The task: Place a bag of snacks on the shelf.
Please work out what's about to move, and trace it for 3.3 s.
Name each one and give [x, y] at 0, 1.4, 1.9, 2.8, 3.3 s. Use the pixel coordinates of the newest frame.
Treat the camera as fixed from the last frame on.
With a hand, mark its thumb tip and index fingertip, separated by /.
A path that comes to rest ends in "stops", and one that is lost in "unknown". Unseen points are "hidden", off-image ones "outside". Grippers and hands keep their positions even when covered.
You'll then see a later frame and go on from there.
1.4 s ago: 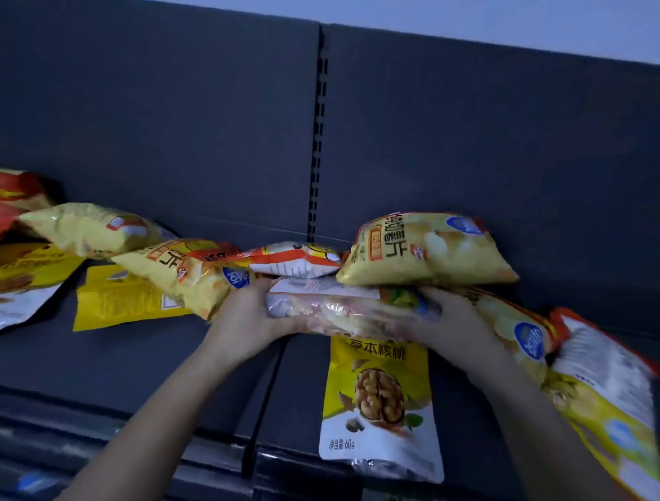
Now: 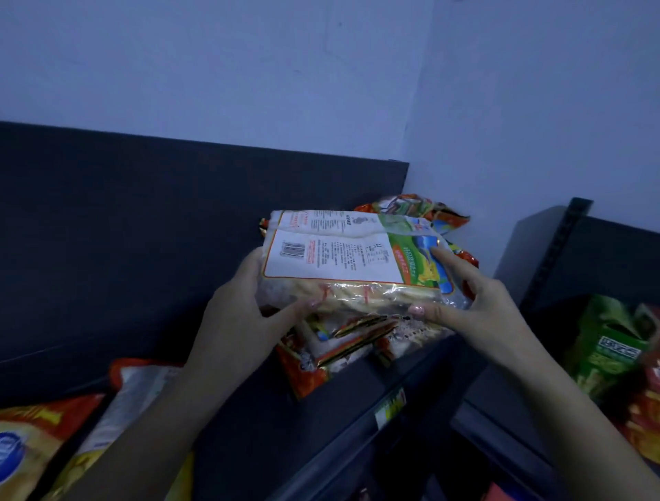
clear rice cracker pack with white label: [356, 260] [421, 186] [426, 184] hidden hidden
left hand: [322, 304]/[304, 256] [424, 203]/[398, 187] [417, 214]/[389, 174] unknown
right hand: [411, 312]/[428, 240] [448, 204]/[446, 191] [424, 174]/[406, 165] outside unknown

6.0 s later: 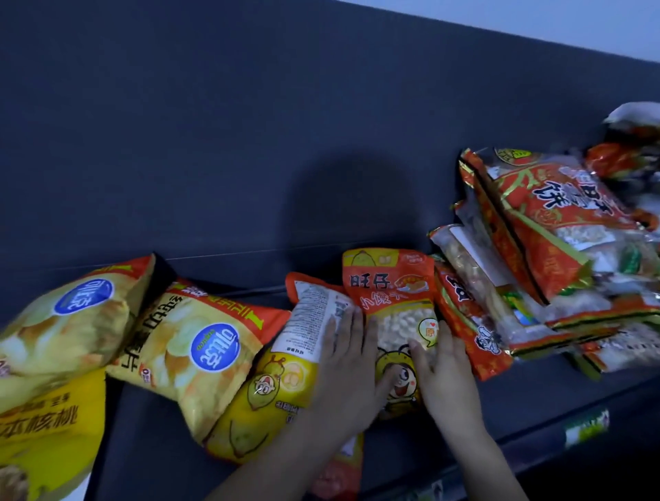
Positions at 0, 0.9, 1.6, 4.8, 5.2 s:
red snack bag with cartoon bee: [394, 325] hidden hidden [416, 341] [416, 341]
red snack bag with cartoon boy: hidden hidden hidden [362, 293] [373, 284]
right hand: [411, 343]/[439, 320] outside unknown

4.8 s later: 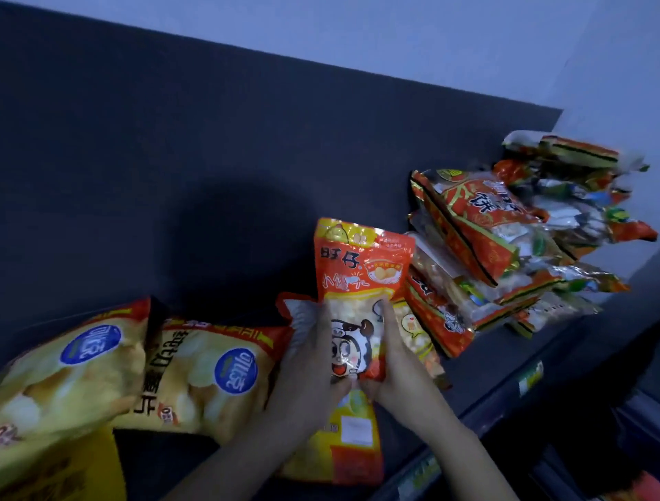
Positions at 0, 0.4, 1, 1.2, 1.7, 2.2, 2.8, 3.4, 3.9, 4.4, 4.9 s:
red snack bag with cartoon boy: [358, 300] [362, 291] hidden hidden hidden hidden hidden hidden hidden [347, 309] [347, 309]

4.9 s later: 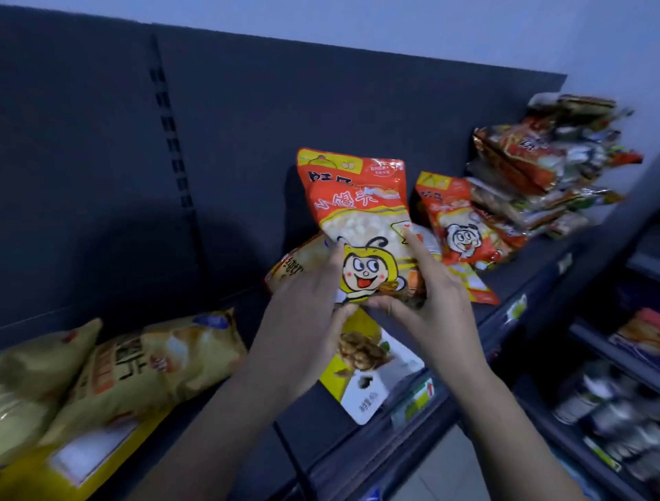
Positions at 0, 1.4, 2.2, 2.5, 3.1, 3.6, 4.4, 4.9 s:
red snack bag with cartoon bee: [361, 227] [478, 198] hidden hidden hidden hidden hidden hidden
yellow and white walnut pouch: [363, 359] [363, 359] [363, 359] [354, 356] [285, 412] outside outside outside
left hand: [357, 305]/[341, 240] [488, 227]/[477, 205] [374, 333]/[331, 326] [393, 402]/[345, 369] outside/[283, 476] unknown
right hand: [363, 298]/[401, 227] [487, 236]/[488, 203] [382, 305]/[368, 268] [396, 413]/[352, 345] outside/[305, 452] outside unknown

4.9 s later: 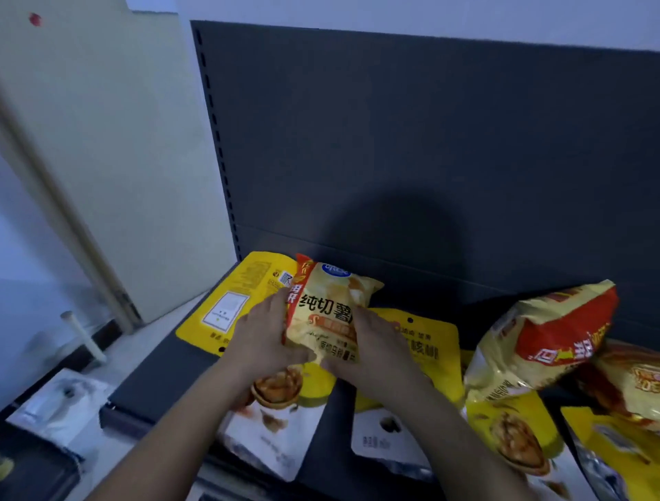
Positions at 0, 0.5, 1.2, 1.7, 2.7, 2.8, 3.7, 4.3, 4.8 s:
yellow potato chip bag: [328, 308] [313, 273] outside outside outside outside outside stops
left hand: [324, 359]/[291, 283] [298, 312]/[289, 249] outside unknown
right hand: [319, 357]/[349, 294] [299, 328]/[334, 262] outside unknown

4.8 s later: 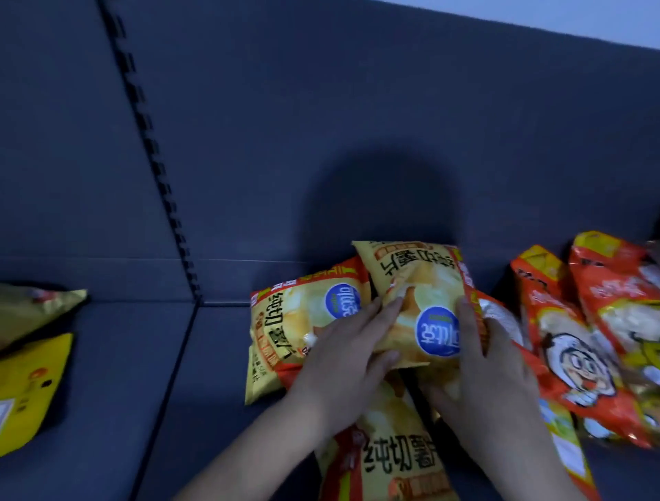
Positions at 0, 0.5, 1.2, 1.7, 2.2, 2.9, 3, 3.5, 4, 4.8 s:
yellow potato chip bag: [387, 309] [400, 304] stops
yellow potato chip bag: [33, 312] [33, 312] outside [104, 286] [566, 306] [572, 292] stops
yellow potato chip bag: outside outside outside outside outside outside outside outside outside [375, 213]

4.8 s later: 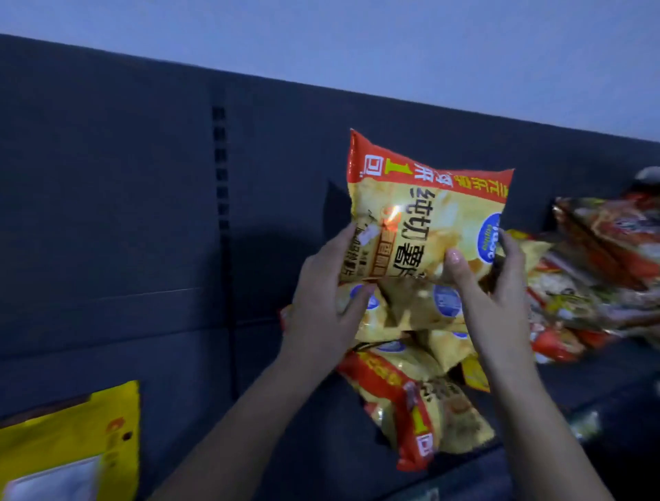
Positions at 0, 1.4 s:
yellow potato chip bag: [425, 219] [394, 260]
left hand: [376, 284]/[360, 221] [115, 413]/[88, 344]
right hand: [450, 249]/[489, 221] [240, 343]/[241, 306]

